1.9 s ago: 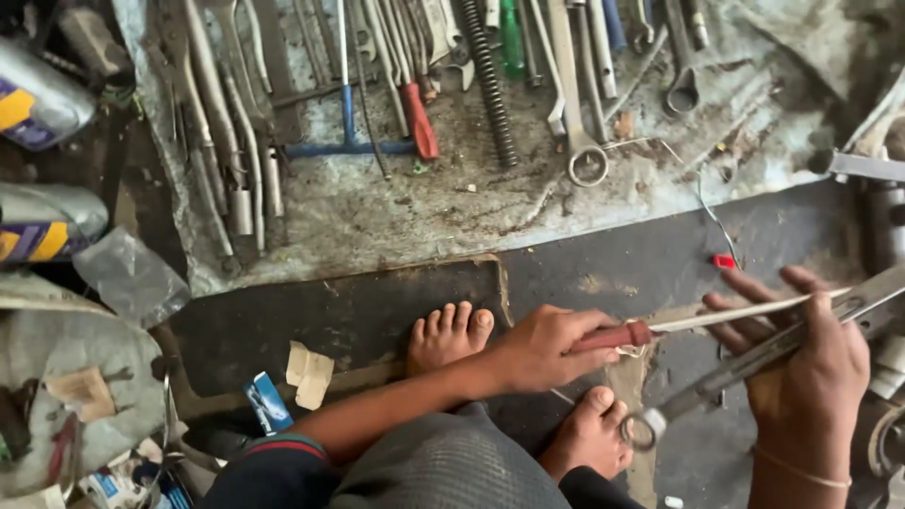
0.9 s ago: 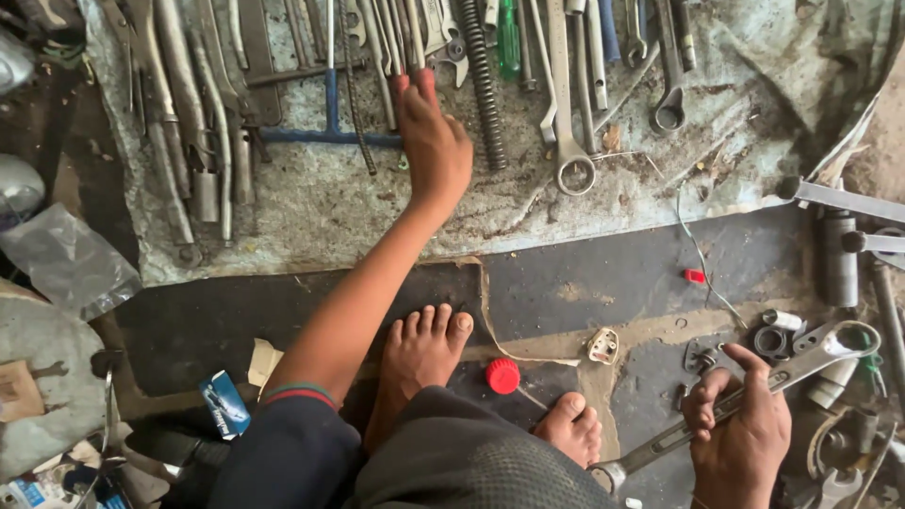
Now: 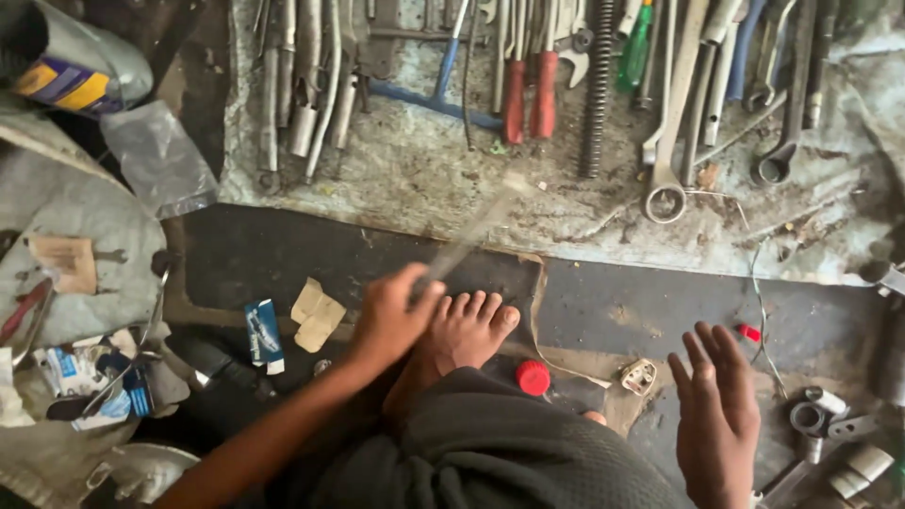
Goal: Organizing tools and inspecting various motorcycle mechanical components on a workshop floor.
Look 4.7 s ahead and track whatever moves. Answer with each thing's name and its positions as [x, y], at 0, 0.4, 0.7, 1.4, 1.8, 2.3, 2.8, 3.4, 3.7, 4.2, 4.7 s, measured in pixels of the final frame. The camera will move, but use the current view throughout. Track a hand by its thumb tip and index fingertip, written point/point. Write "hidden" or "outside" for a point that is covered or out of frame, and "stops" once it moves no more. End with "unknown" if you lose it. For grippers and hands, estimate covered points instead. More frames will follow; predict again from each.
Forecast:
long double-ended ring spanner: [460, 247] [356, 193] [352, 186] [366, 111] [370, 118] hidden hidden hidden [388, 83] stops
black ring seal: [807, 417] [807, 417] [807, 417] [807, 417] [807, 417] [807, 417] [842, 433] [743, 373] [568, 282] [389, 74] [411, 67]
small dark steel socket: [812, 448] [812, 448] [812, 448] [812, 448] [812, 448] [812, 448] hidden hidden hidden hidden [584, 359]
left hand: [439, 284]/[427, 271] [369, 241]/[360, 239] [369, 227]/[362, 231] [371, 153]/[353, 140] [377, 180]/[358, 163] [367, 175]/[357, 163] [481, 188]/[473, 159] [673, 380]/[686, 334] [571, 285]/[581, 266] [383, 88]/[379, 76] [569, 327]/[581, 315]
right hand: [705, 367]/[716, 329] [660, 382]/[665, 353] [657, 381]/[662, 356] [653, 387]/[658, 364] [655, 394]/[657, 370] [754, 455]/[768, 437] [812, 437]/[868, 444] [744, 392]/[748, 389] [635, 375]/[664, 348] [659, 410]/[681, 389] [603, 375]/[608, 345]

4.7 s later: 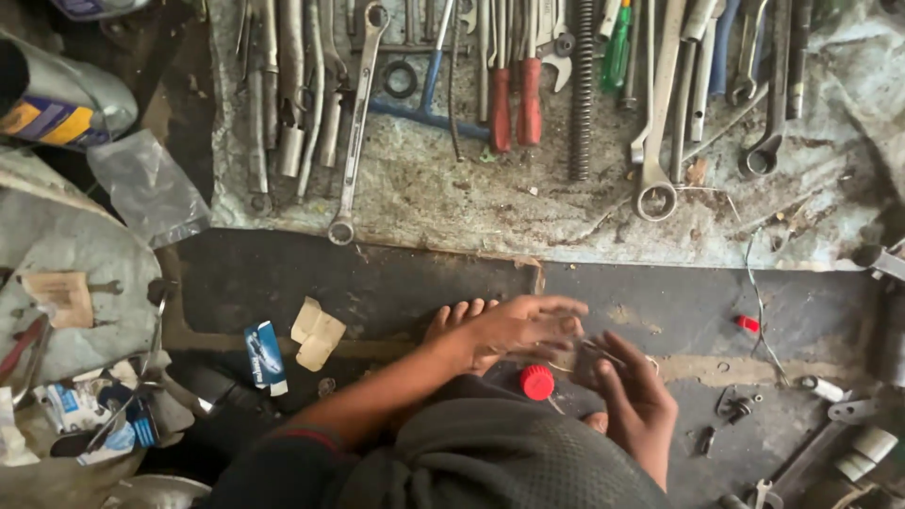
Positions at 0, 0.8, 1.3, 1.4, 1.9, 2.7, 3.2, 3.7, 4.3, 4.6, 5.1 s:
small dark steel socket: [587, 353] [363, 114] [370, 116] [371, 115] [381, 127] hidden hidden hidden hidden hidden hidden
large steel socket: [875, 441] [875, 441] [875, 441] [875, 441] [875, 441] [875, 441] [873, 455] [563, 360] [380, 141] [393, 135] [395, 130]
medium steel socket: [854, 464] [854, 464] [854, 464] [854, 464] [854, 464] [854, 464] hidden hidden [608, 444] stops
left hand: [568, 321]/[579, 309] [382, 127]/[362, 101] [377, 126]/[371, 102] [373, 125]/[370, 103] [391, 138]/[373, 95] [517, 277]/[510, 252] [568, 295]/[579, 265] [569, 340]/[574, 334] [374, 159]/[379, 121] [381, 144]/[401, 118] [379, 143]/[407, 101]
right hand: [605, 366]/[608, 336] [653, 394]/[654, 368] [647, 391]/[649, 366] [648, 394]/[650, 369] [658, 403]/[660, 380] outside [836, 459]/[889, 461] [598, 417]/[615, 367] [615, 436]/[611, 414] stops

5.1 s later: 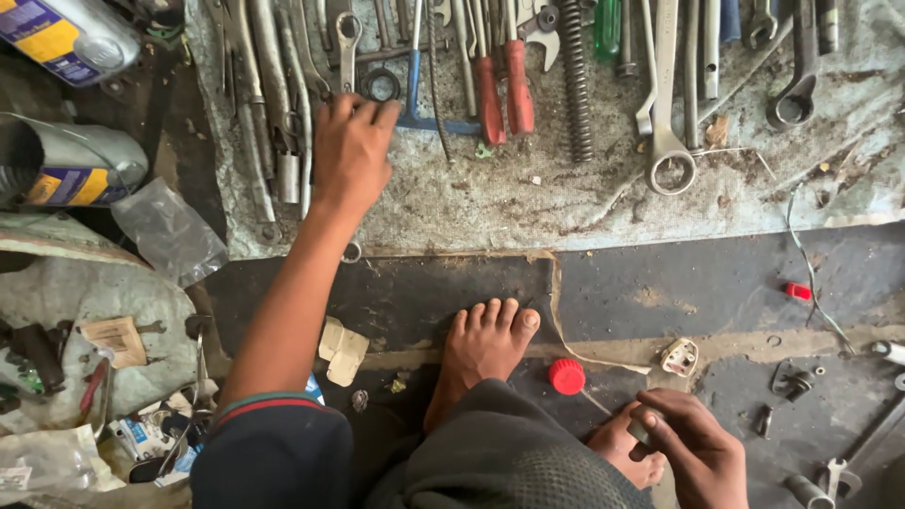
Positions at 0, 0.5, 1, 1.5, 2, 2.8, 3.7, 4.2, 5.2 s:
medium steel socket: [642, 430] [593, 353] [403, 156] [410, 135] hidden hidden hidden hidden [378, 124]
small shiny socket: [889, 351] [889, 351] [889, 351] [889, 351] [889, 351] [566, 309] [426, 128] [418, 127] [398, 124]
left hand: [374, 149]/[393, 103] [578, 370]/[593, 340] [420, 173]/[414, 148] [405, 148]/[410, 121] [479, 136]/[469, 112] [630, 347]/[646, 301] [425, 141]/[425, 113] [411, 135]/[419, 106] [285, 134]/[265, 126]
right hand: [649, 420]/[645, 400] [591, 377]/[602, 331] [669, 384]/[699, 344] [658, 385]/[683, 348] [692, 388]/[721, 355] [724, 336]/[738, 311] [654, 365]/[688, 332] [651, 354]/[680, 324] [661, 371]/[684, 341]

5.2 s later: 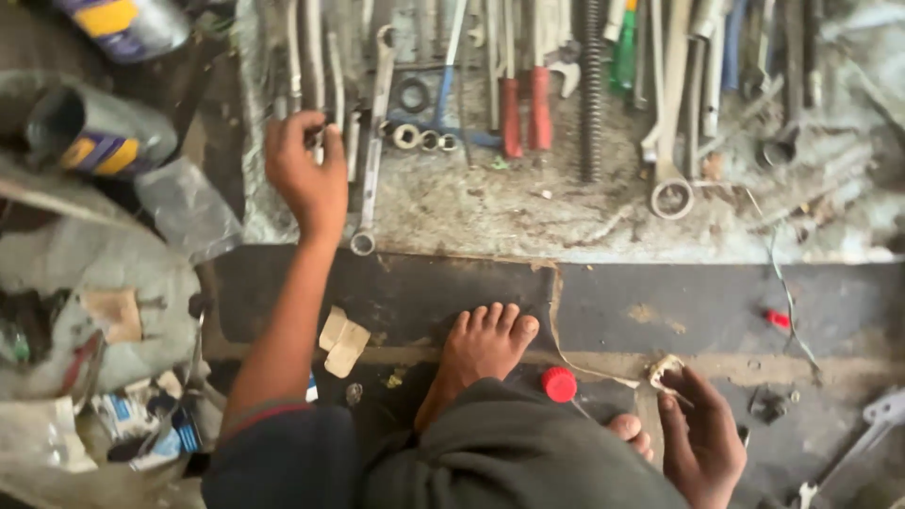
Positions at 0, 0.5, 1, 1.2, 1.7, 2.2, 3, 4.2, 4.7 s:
small open-ended spanner: [806, 496] [806, 496] [806, 496] outside [610, 359] [475, 254] [383, 183] hidden hidden
large open-ended spanner: [846, 460] [846, 460] [846, 460] [846, 460] [846, 460] [846, 460] [846, 460] [846, 460] [873, 508]
right hand: [675, 402]/[699, 374] [749, 468]/[785, 457] outside outside outside [620, 398]/[629, 371] [629, 402]/[632, 383] [778, 481]/[786, 469] outside

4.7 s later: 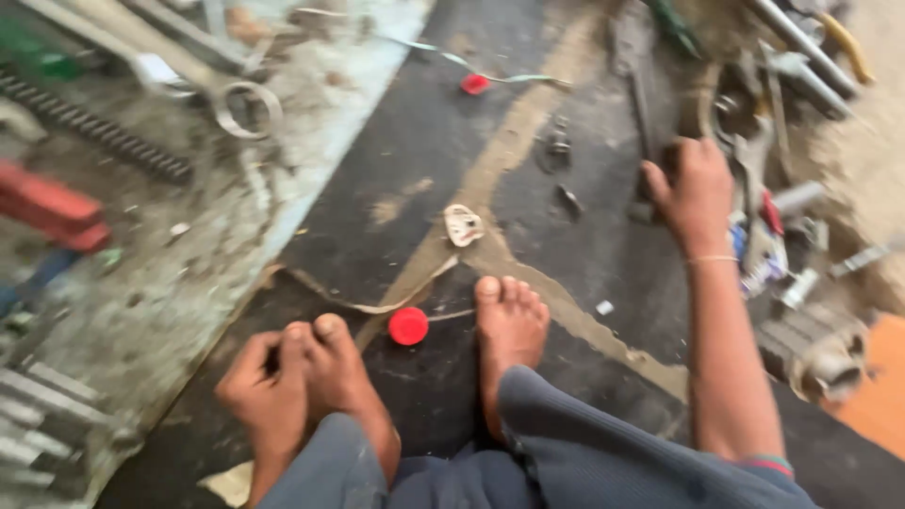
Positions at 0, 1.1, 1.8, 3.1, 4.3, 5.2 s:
large open-ended spanner: [646, 120] [264, 323] [155, 445] [211, 388] [100, 298] [73, 314]
left hand: [290, 335]/[285, 342] [252, 376]/[245, 365] [154, 451]/[151, 461] [218, 391]/[209, 400] [138, 326]/[102, 321] [176, 364]/[151, 358]
right hand: [641, 166]/[668, 149] [389, 370]/[358, 334] [395, 337]/[376, 306] [399, 322]/[385, 294] [403, 323]/[389, 294] [438, 305]/[431, 276]

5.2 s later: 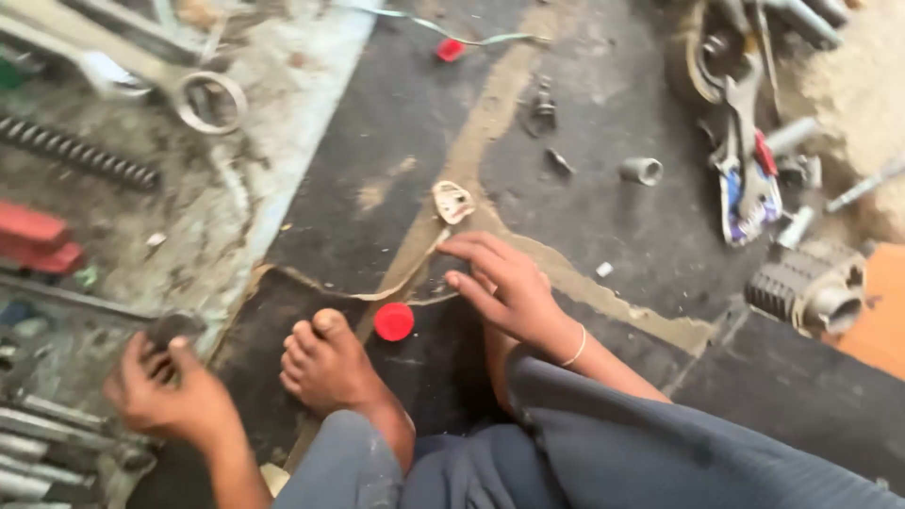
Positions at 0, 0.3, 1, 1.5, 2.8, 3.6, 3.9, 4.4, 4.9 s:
small dark metal bracket with bolts: [542, 109] [542, 109] [533, 147] [497, 199] [544, 178] [199, 407] [51, 452] [21, 405] hidden
left hand: [178, 343]/[151, 338] [195, 341]/[173, 340] [254, 317]/[200, 303] [312, 307]/[299, 277] [392, 315]/[380, 285] [166, 396]/[183, 392] outside/[31, 443] outside/[8, 418] [294, 302]/[292, 323]
right hand: [456, 277]/[447, 246] [569, 168]/[586, 131] [535, 175]/[518, 147] [506, 203]/[490, 192] [529, 180]/[535, 170] [428, 316]/[401, 300] [423, 321]/[402, 307] [422, 321]/[401, 307] [603, 199]/[595, 176]

